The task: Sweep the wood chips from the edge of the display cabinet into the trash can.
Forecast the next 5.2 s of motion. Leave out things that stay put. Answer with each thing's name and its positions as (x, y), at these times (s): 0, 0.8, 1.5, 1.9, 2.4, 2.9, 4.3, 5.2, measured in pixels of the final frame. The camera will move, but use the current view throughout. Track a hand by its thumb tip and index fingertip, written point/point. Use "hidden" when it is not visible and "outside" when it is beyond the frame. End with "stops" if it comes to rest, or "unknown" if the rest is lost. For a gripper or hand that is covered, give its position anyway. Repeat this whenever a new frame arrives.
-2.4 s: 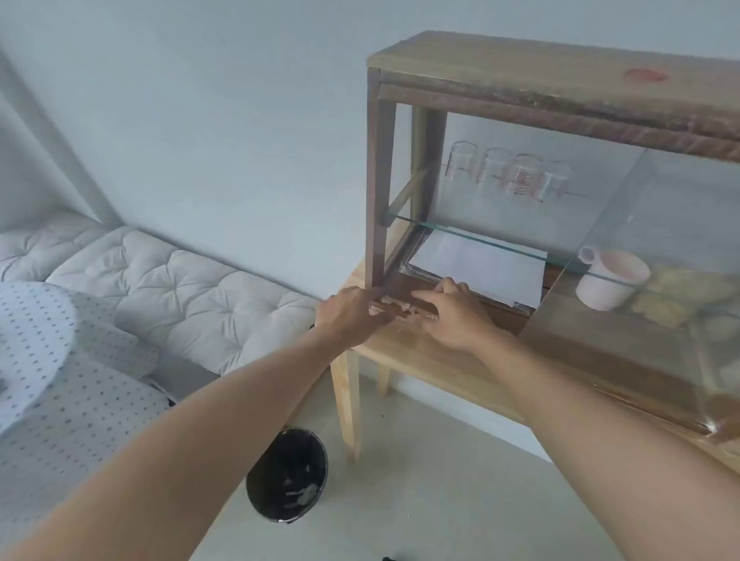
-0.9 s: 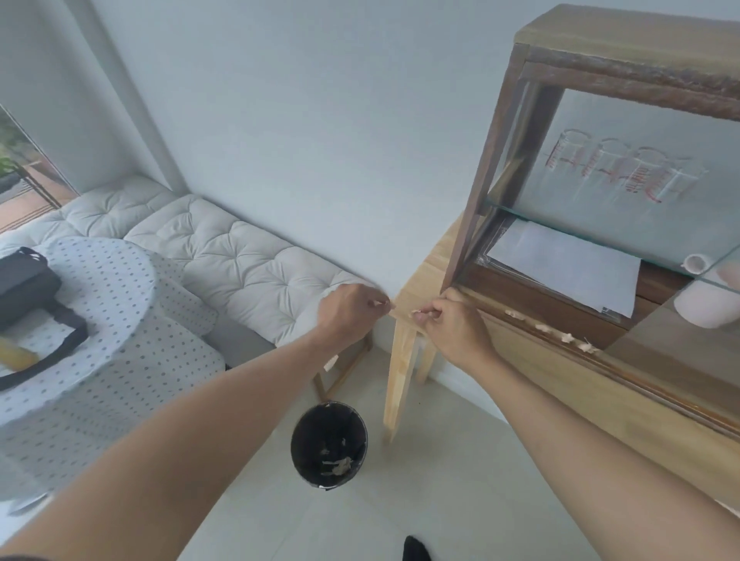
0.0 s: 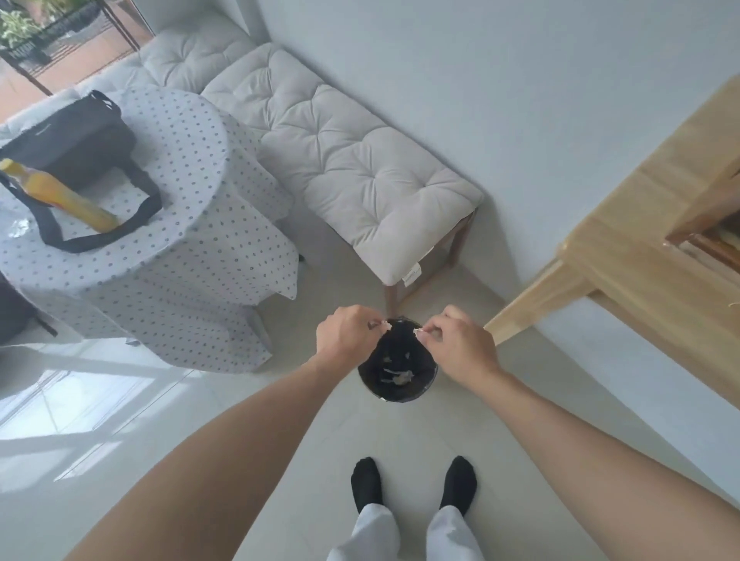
small pale wood chip: outside outside outside outside outside outside outside (387, 312)
small pale wood chip: outside outside outside outside outside outside outside (433, 331)
left hand: (381, 321)/(384, 323) (374, 318)/(374, 301) (423, 258)/(425, 221) (594, 236)/(600, 191) outside outside outside/(728, 242) (384, 306)/(385, 306)
right hand: (419, 328)/(425, 334) (427, 331)/(431, 324) (507, 287)/(517, 263) (700, 292)/(705, 264) outside outside outside (434, 324)/(441, 332)

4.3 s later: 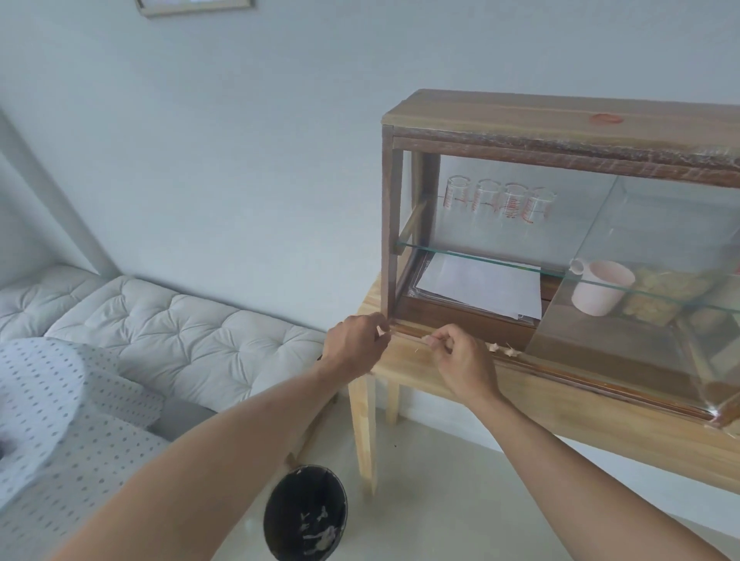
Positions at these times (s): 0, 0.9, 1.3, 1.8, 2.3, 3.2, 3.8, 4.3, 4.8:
small pale wood chip: (380, 331) (251, 443) (260, 470) (275, 494) hidden hidden hidden hidden hidden
small pale wood chip: (425, 339) (288, 441) (286, 459) (297, 479) hidden hidden hidden hidden hidden
small pale wood chip: (494, 347) (494, 347) (494, 347) (494, 347) (494, 347) (494, 347) (494, 347) (480, 343) (412, 340)
small pale wood chip: (511, 352) (511, 352) (511, 352) (511, 352) (511, 352) (511, 352) (511, 352) (509, 351) (471, 350)
left hand: (388, 327)/(386, 327) (250, 442)/(252, 442) (254, 472)/(259, 472) (250, 465)/(254, 455) (262, 395)/(261, 380) (419, 328)/(425, 308) (493, 349)/(483, 345) (480, 342)/(483, 339) (421, 340)/(421, 338)
right hand: (429, 339)/(433, 344) (290, 437)/(297, 441) (288, 453)/(295, 456) (304, 447)/(307, 441) (310, 391)/(316, 380) (479, 346)/(487, 333) (513, 357)/(511, 350) (515, 355)/(513, 356) (476, 350)/(474, 351)

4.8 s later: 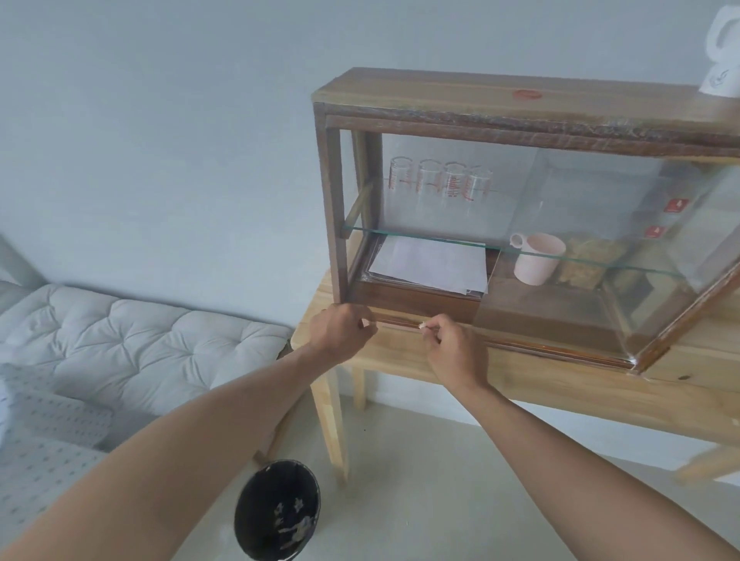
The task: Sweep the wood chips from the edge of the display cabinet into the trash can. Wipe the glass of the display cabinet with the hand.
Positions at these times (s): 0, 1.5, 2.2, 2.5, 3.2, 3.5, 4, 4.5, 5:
small pale wood chip: (365, 323) (215, 478) hidden hidden hidden hidden hidden hidden hidden
small pale wood chip: (423, 327) (241, 464) hidden hidden hidden hidden hidden hidden hidden
sliding glass cabinet door: (594, 261) (594, 261) (594, 261) (594, 261) (594, 261) (594, 261) (597, 260) (595, 259) (532, 251)
left hand: (375, 322)/(375, 320) (208, 450)/(207, 434) (207, 423)/(207, 404) (228, 384)/(229, 366) (351, 331)/(345, 296) (363, 323)/(331, 261) (364, 306)/(324, 238) (370, 306)/(326, 235) (370, 306)/(326, 235)
right hand: (428, 327)/(426, 328) (247, 435)/(252, 428) (262, 408)/(270, 398) (296, 381)/(301, 373) (465, 346)/(466, 331) (496, 336)/(506, 312) (530, 278)/(566, 209) (525, 272)/(555, 203) (463, 263)/(478, 193)

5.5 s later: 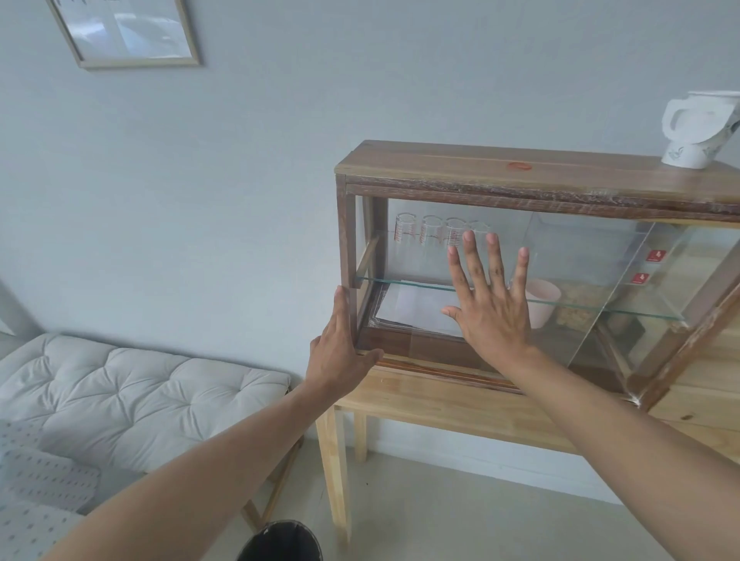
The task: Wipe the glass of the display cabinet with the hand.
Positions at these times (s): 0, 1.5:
sliding glass cabinet door: (515, 294) (443, 288)
right hand: (450, 306)/(460, 246) (382, 294)/(383, 234)

